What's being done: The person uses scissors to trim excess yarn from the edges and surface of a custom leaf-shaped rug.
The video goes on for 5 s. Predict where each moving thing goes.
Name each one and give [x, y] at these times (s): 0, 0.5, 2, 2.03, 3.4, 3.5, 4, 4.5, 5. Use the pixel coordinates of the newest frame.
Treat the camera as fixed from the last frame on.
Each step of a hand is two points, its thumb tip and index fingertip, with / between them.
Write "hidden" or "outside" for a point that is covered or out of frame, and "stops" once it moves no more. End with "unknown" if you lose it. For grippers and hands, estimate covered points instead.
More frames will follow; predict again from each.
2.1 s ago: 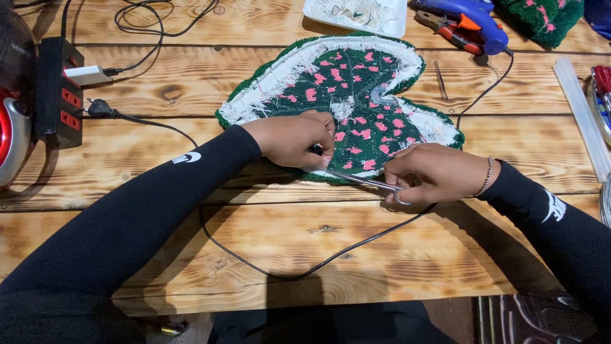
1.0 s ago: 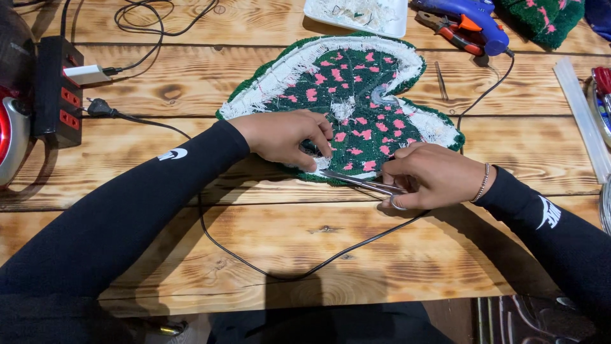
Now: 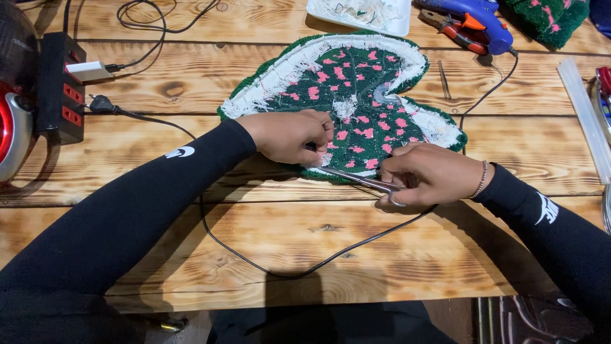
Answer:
metal scissors: [370, 183] [371, 180] [366, 181] [366, 181] [369, 177] [373, 170] [404, 128] [409, 123] [403, 128]
green leaf-shaped rug with pink spots and white edging: [344, 107] [344, 107] [344, 107] [344, 107] [344, 107] [345, 107] [349, 112] [355, 117] [355, 116]
left hand: [319, 164]/[313, 157] [318, 165]/[310, 155] [313, 164]/[312, 160] [314, 164]/[311, 159] [337, 109]/[316, 106] [334, 100]/[312, 97] [300, 95]/[287, 78] [321, 111]/[312, 96] [323, 181]/[330, 163]
right hand: [385, 203]/[397, 189] [386, 198]/[396, 185] [380, 207]/[389, 187] [379, 206]/[389, 186] [380, 203]/[392, 183] [389, 197]/[402, 179] [418, 159]/[438, 146] [421, 154]/[439, 145] [418, 157]/[434, 147]

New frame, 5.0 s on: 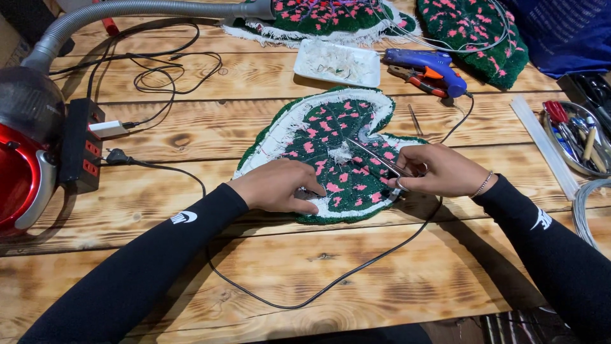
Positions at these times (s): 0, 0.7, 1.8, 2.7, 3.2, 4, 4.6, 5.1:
metal scissors: [381, 161] [369, 194] [372, 217] [369, 217] [367, 214] stops
left hand: [314, 212]/[319, 195] [318, 204]/[316, 200] [324, 206]/[317, 203] [325, 203]/[317, 202] [321, 207]/[316, 204] stops
right hand: [396, 185]/[409, 176] [387, 214]/[396, 205] [390, 236]/[393, 218] [388, 238]/[393, 218] [386, 234]/[388, 213] [390, 227]/[386, 211] [381, 233]/[386, 214] [382, 235]/[386, 215]

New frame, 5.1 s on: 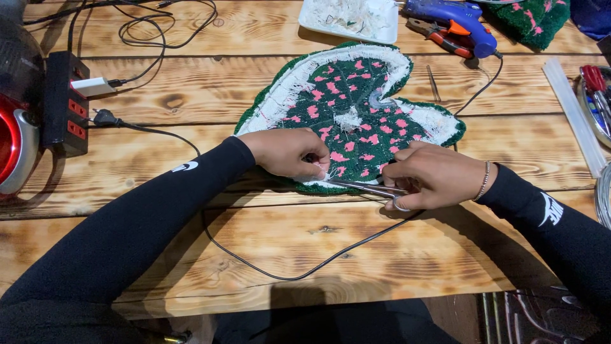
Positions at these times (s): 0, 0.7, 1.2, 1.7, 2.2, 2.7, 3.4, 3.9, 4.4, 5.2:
metal scissors: [372, 189] [369, 190] [365, 192] [364, 192] [360, 192] [370, 186] [396, 177] [394, 176] [386, 179] [359, 193]
frayed white fabric scrap: hidden hidden hidden [316, 174] [314, 169] [320, 161] [334, 130] [343, 108] [345, 116] [345, 116]
left hand: [326, 177]/[315, 174] [325, 176]/[318, 173] [324, 177]/[318, 175] [310, 179]/[312, 168] [314, 176]/[312, 165] [320, 170]/[311, 160] [331, 177]/[327, 170] [351, 112]/[342, 108] [315, 177]/[330, 163] [307, 180]/[308, 172]
right hand: [391, 211]/[397, 190] [390, 209]/[390, 193] [381, 214]/[390, 196] [380, 216]/[392, 195] [376, 216]/[386, 196] [390, 212]/[399, 188] [414, 204]/[424, 187] [411, 203]/[423, 187] [406, 205]/[416, 187] [375, 217]/[390, 197]

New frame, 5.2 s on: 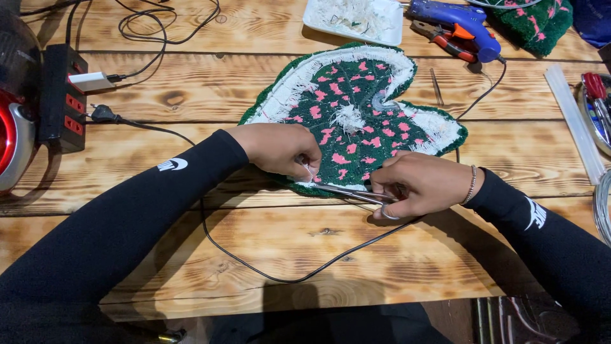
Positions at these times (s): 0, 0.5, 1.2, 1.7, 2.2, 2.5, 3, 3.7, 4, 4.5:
metal scissors: [361, 195] [362, 194] [356, 195] [356, 194] [356, 193] [355, 193] [353, 194] stops
left hand: [308, 181]/[309, 172] [311, 177]/[310, 170] [307, 179]/[307, 169] [306, 178]/[302, 172] [307, 176]/[305, 170] [306, 176]/[302, 171] [307, 177]/[305, 173] [308, 176]/[305, 174] [310, 176]/[306, 175] [300, 175]/[297, 168]
right hand: [377, 220]/[391, 200] [379, 217]/[397, 202] [371, 218]/[394, 203] [377, 217]/[379, 200] [376, 214]/[374, 199] [374, 216]/[375, 200] [375, 214]/[371, 195] [369, 215]/[370, 200] [371, 214]/[372, 199] [371, 214]/[366, 195]

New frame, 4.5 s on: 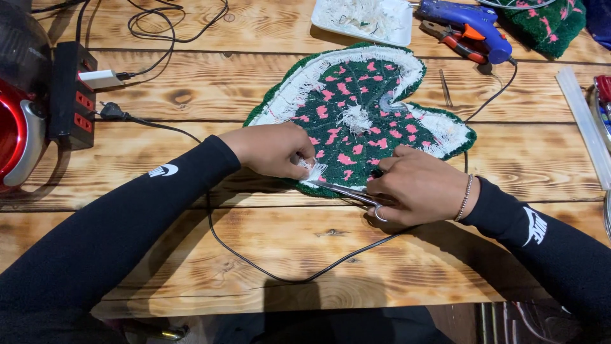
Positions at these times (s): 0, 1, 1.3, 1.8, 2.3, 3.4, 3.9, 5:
metal scissors: [355, 195] [357, 197] [356, 194] [353, 193] [353, 191] [347, 190] [346, 190] [361, 183]
frayed white fabric scrap: [313, 169] [312, 167] [311, 167] [310, 166] [312, 166] [311, 165] [312, 164] [347, 130]
left hand: [307, 175]/[303, 168] [307, 174]/[307, 163] [307, 174]/[306, 162] [307, 173]/[304, 169] [307, 174]/[303, 170] [306, 173]/[304, 169] [305, 173]/[304, 169] [342, 139]/[340, 127]
right hand: [378, 215]/[373, 197] [374, 221]/[377, 204] [376, 215]/[374, 203] [374, 215]/[372, 199] [369, 217]/[373, 196] [365, 211]/[371, 196] [366, 212]/[364, 195] [382, 210]/[396, 194]

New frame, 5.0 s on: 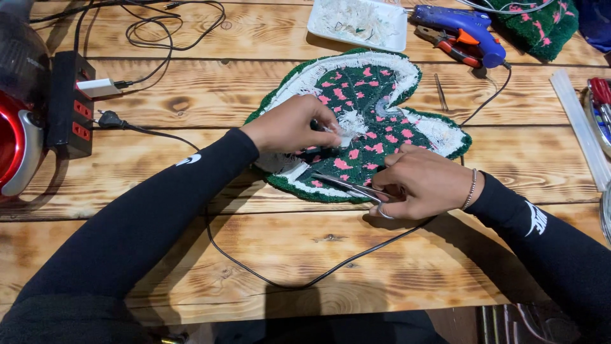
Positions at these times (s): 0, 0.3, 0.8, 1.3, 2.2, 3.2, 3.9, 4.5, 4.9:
metal scissors: [358, 189] [377, 184] [362, 181] [360, 160] [361, 187] [335, 198] stops
frayed white fabric scrap: [343, 137] [351, 129] [328, 143] [336, 133] [352, 127] stops
left hand: [338, 146]/[336, 134] [340, 134]/[357, 96] [316, 133]/[323, 130] [316, 125]/[329, 117] [291, 178]/[291, 170] stops
right hand: [379, 216]/[393, 199] [398, 212]/[409, 197] [381, 210]/[395, 193] [371, 188]/[402, 182] [377, 214]/[406, 202] [348, 225]/[372, 216] [350, 224]/[367, 210] [349, 224]/[368, 211] [347, 222]/[359, 211]

